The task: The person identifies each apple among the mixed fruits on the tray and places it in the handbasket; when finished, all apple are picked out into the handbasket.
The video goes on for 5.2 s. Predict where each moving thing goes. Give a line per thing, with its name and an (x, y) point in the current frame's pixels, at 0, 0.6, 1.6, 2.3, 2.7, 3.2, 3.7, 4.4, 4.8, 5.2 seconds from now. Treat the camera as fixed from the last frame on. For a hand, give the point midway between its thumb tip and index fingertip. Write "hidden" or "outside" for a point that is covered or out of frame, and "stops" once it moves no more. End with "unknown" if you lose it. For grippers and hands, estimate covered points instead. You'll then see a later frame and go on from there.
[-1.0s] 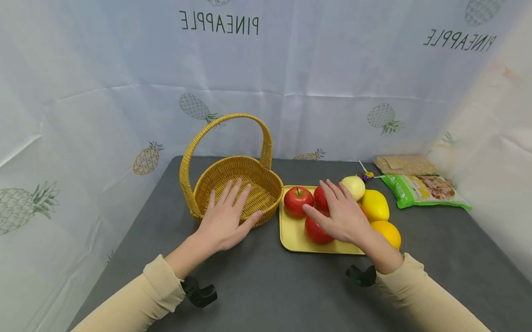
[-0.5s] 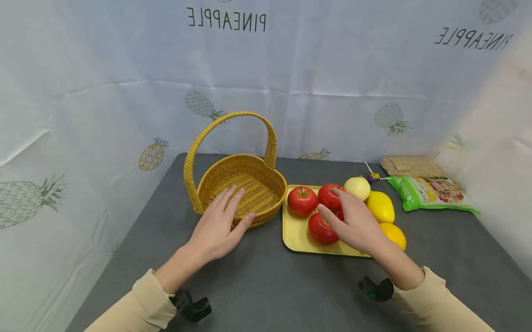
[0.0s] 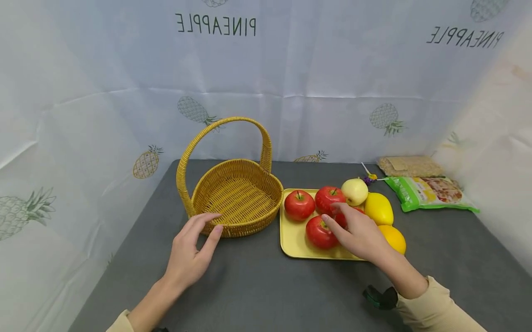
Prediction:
red apple: (321, 232) (321, 232) (315, 230) (307, 234) (303, 231) (294, 215) (275, 201) (262, 192) (255, 189) (250, 187)
left hand: (219, 224) (176, 222) (198, 220) (199, 224) (199, 227) stops
right hand: (329, 215) (322, 222) (316, 227) (308, 235) (305, 230) (298, 212) (278, 198) (263, 189) (256, 185) (251, 182)

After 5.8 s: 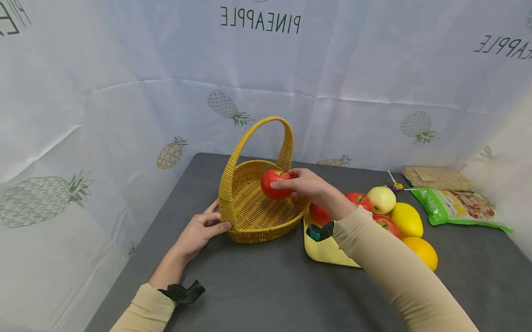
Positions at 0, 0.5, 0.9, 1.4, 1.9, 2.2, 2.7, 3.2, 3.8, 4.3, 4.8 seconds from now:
red apple: (276, 184) (270, 183) (267, 182) (265, 181) stops
right hand: (277, 182) (271, 180) (268, 177) (265, 179) (262, 177) (263, 178) (262, 181) (270, 178) (315, 175) (338, 185) (355, 197)

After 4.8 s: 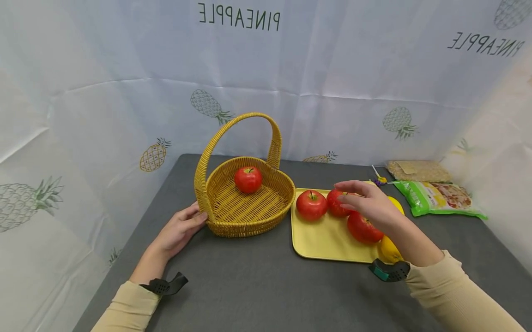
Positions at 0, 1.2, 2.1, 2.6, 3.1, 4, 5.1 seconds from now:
red apple: (364, 227) (364, 227) (361, 227) (354, 229) (351, 231) (346, 233) (335, 233)
right hand: (339, 193) (373, 212) (363, 219) (356, 222) (350, 225) (348, 228) (337, 230)

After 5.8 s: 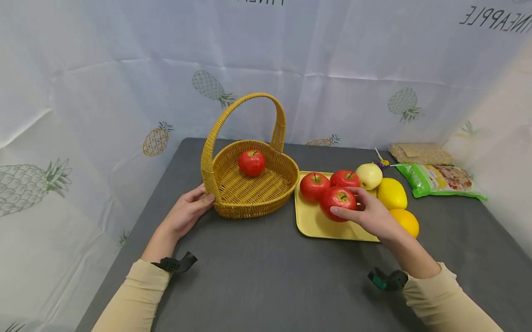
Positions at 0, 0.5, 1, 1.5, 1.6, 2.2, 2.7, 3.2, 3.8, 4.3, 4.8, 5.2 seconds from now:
red apple: (338, 204) (334, 195) (325, 191) (312, 187) (308, 185) (296, 179) (287, 179) (281, 179) (272, 180) (268, 180) (265, 179) (261, 181)
right hand: (341, 199) (338, 190) (327, 188) (314, 183) (310, 181) (298, 176) (290, 176) (283, 175) (273, 175) (270, 175) (266, 175) (261, 176)

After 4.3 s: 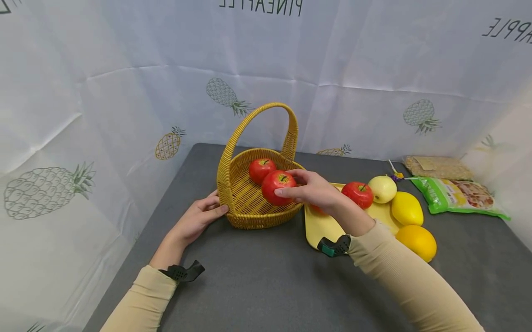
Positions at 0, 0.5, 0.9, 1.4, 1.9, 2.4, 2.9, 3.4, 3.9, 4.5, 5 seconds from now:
red apple: (278, 188) (275, 188) (272, 189) (266, 189) (263, 190) (262, 192) (259, 191) (253, 188) (245, 186) stops
right hand: (281, 183) (277, 184) (272, 185) (265, 185) (264, 185) (262, 187) (258, 185) (251, 183) (244, 182) (241, 184) (246, 181)

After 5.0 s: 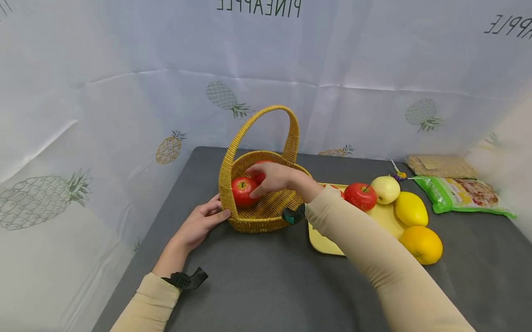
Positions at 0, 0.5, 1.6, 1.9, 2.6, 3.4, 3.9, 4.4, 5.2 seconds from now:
right hand: (247, 185) (268, 186) (347, 183) (359, 182) (362, 186) (360, 194) (363, 194) (362, 197) (366, 185)

